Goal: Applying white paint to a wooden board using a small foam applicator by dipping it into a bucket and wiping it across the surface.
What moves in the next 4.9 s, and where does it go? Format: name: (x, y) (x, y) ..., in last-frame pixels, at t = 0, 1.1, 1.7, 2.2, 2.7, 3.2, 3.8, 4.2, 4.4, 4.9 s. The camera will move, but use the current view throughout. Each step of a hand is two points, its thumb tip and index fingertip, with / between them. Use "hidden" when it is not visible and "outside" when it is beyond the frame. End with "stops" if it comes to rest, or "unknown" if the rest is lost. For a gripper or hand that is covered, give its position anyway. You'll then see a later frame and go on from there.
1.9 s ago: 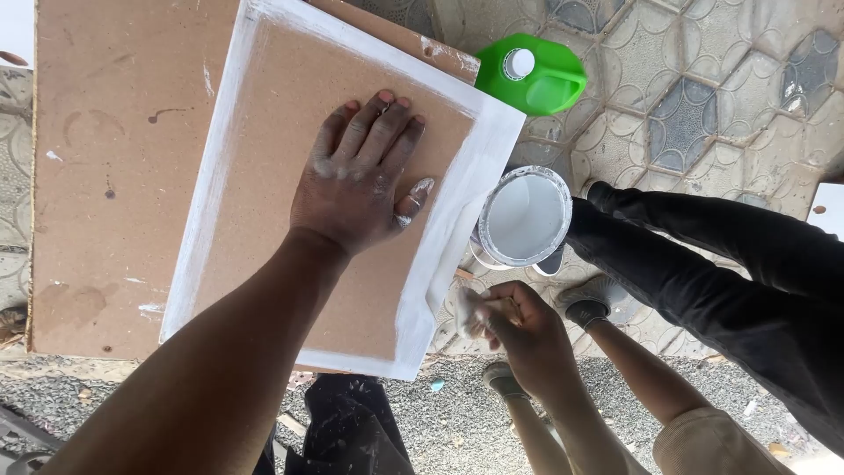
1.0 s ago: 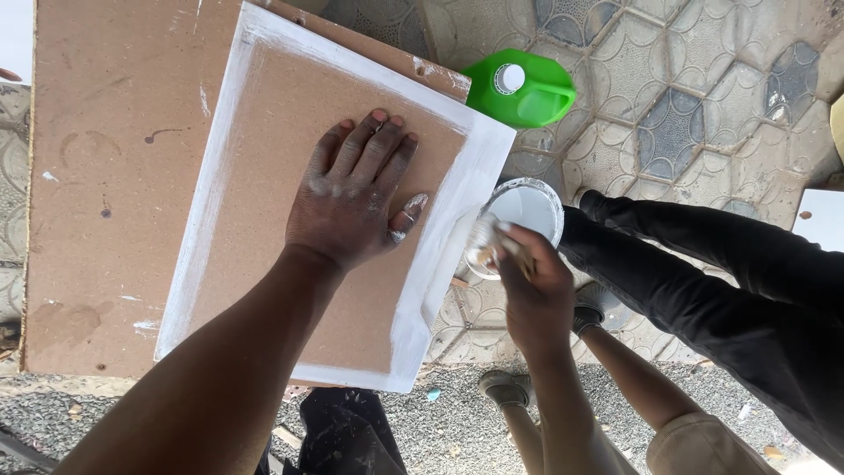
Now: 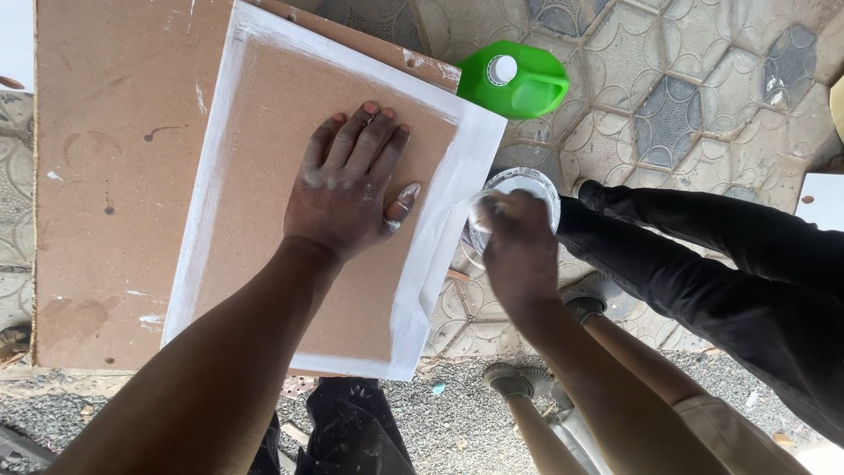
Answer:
small round foam applicator: (485, 211) (462, 321) (514, 131) (430, 196) (392, 394) (397, 384) (426, 371) (510, 209) (504, 200) (498, 206)
right hand: (508, 227)/(483, 214) (474, 319)/(466, 314) (532, 131)/(522, 134) (436, 196)/(433, 195) (384, 421)/(386, 400) (414, 398)/(402, 408) (432, 369)/(426, 374) (509, 210)/(509, 197) (501, 197)/(494, 206) (498, 205)/(503, 194)

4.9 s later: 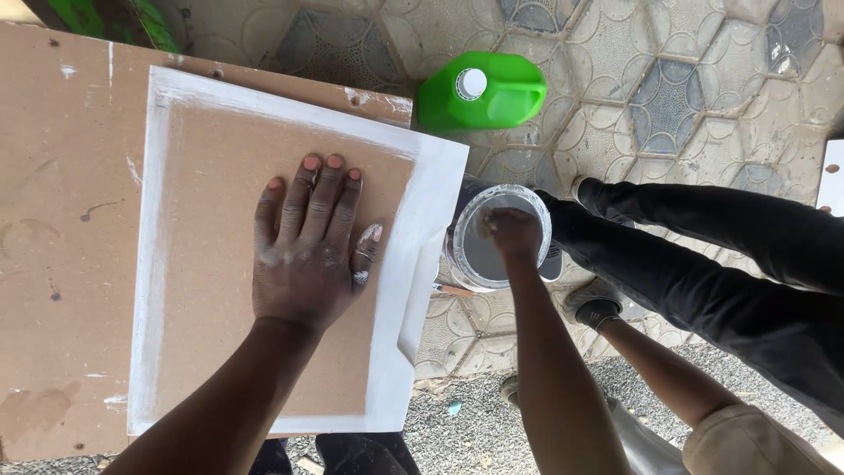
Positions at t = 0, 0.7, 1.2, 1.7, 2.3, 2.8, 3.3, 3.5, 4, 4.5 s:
small round foam applicator: (488, 223) (488, 251) (481, 255) (476, 306) (403, 397) (315, 407) (222, 367) (189, 365) (229, 359) (243, 356)
left hand: (375, 223)/(355, 174) (376, 230)/(354, 176) (379, 231)/(353, 177) (356, 247)/(336, 194) (196, 415)/(121, 405) (161, 426)/(148, 416) (80, 351)/(49, 308) (93, 354)/(86, 318) (57, 351)/(78, 328) outside/(13, 322)
right hand: (488, 222)/(493, 210) (498, 242)/(503, 249) (492, 242)/(504, 242) (492, 312)/(482, 295) (428, 394)/(409, 366) (339, 408)/(320, 375) (245, 349)/(221, 333) (215, 335)/(192, 337) (252, 334)/(207, 325) (258, 331)/(204, 333)

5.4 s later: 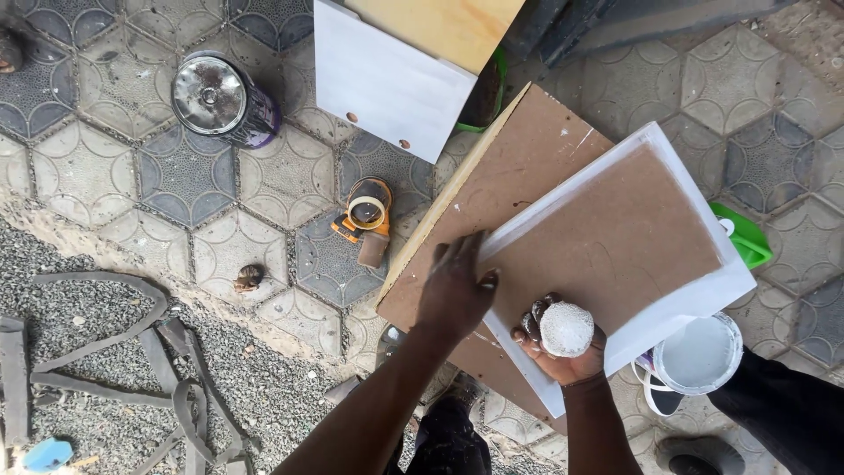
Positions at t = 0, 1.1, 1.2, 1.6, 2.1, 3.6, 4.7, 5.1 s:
left hand: (495, 274)/(484, 233) (472, 249)/(466, 243) (491, 254)/(483, 239) (578, 200)/(574, 174) (640, 162)/(645, 120) (509, 238)/(505, 212) (462, 267)/(453, 296) (505, 341)/(480, 342)

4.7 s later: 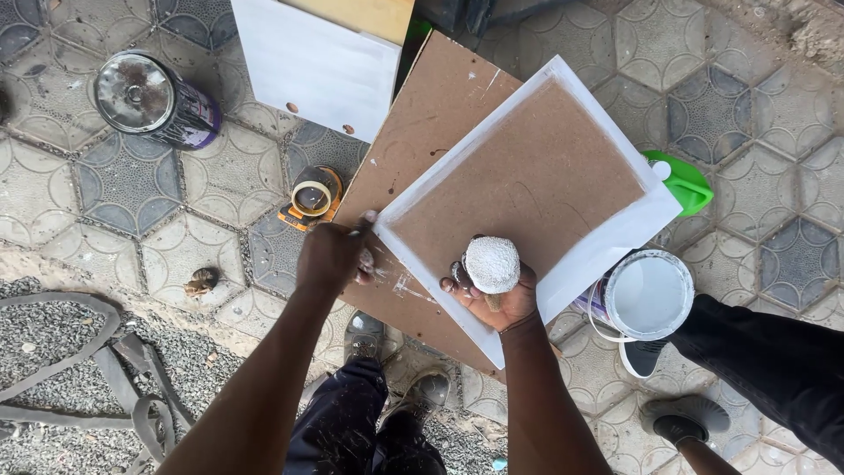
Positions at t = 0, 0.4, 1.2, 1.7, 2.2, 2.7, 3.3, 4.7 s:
small round foam applicator: (492, 264) (492, 265) (667, 234) (510, 279) (517, 265) (515, 266) (515, 265) (548, 254)
left hand: (376, 221)/(374, 255) (427, 292)/(408, 300) (444, 260)/(410, 273) (437, 254)/(401, 287) (438, 253)/(401, 290) stops
right hand: (509, 262)/(471, 249) (507, 262)/(469, 249) (743, 189)/(663, 184) (507, 246)/(498, 250) (509, 240)/(510, 252) (507, 241)/(507, 253) (506, 238)/(506, 252) (561, 263)/(550, 245)

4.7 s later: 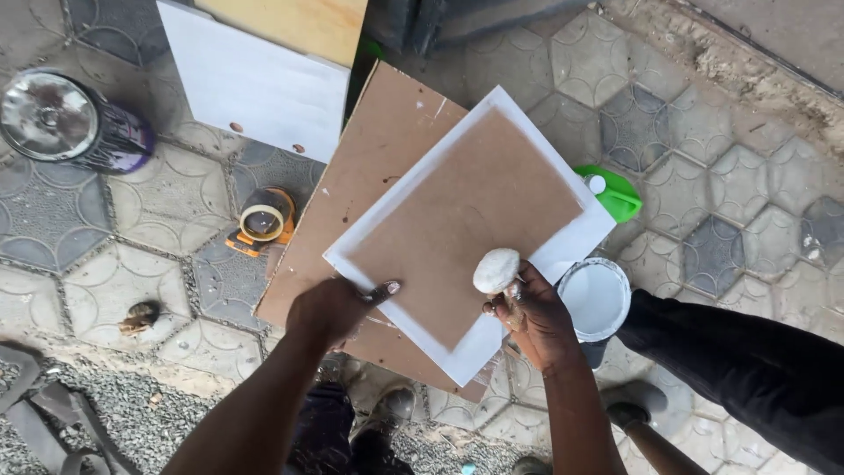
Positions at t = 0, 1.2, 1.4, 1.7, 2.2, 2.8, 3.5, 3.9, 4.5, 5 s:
small round foam applicator: (497, 272) (573, 218) (569, 217) (462, 334) (451, 338) (548, 223) (436, 317) (514, 239) (443, 299) (451, 278)
left hand: (389, 277)/(356, 322) (403, 291)/(357, 329) (405, 290)/(359, 328) (403, 293)/(359, 329) (400, 294)/(356, 331) (399, 294)/(354, 334) (400, 296)/(354, 335) (399, 298)/(354, 331) (383, 280)/(356, 329) (386, 277)/(355, 330)
right hand: (509, 280)/(499, 263) (577, 214)/(583, 205) (570, 221)/(579, 212) (466, 342)/(458, 330) (455, 353)/(447, 341) (558, 237)/(557, 226) (433, 349)/(434, 338) (527, 260)/(522, 247) (443, 314)/(445, 312) (457, 286)/(454, 287)

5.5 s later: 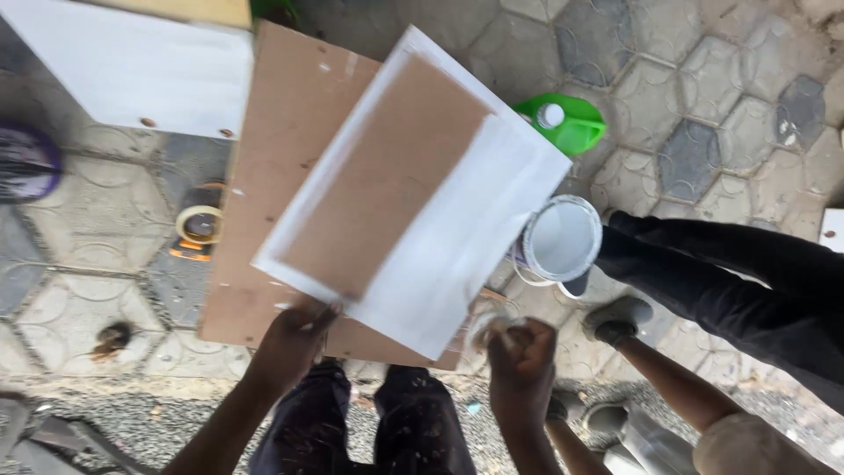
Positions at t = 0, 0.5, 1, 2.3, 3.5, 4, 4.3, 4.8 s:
small round foam applicator: (492, 332) (551, 221) (545, 217) (556, 252) (458, 171) (429, 200) (384, 269) (367, 276)
left hand: (342, 306)/(317, 349) (552, 331)/(533, 297) (544, 328)/(525, 299) (431, 312)/(441, 315) (270, 247)/(212, 220) (275, 253)/(223, 221) stops
right hand: (494, 328)/(517, 326) (548, 222)/(553, 215) (538, 223)/(533, 221) (561, 232)/(553, 230) (471, 191)/(470, 192) (427, 212)/(420, 206) (388, 281)/(401, 265) (366, 285)/(367, 278)

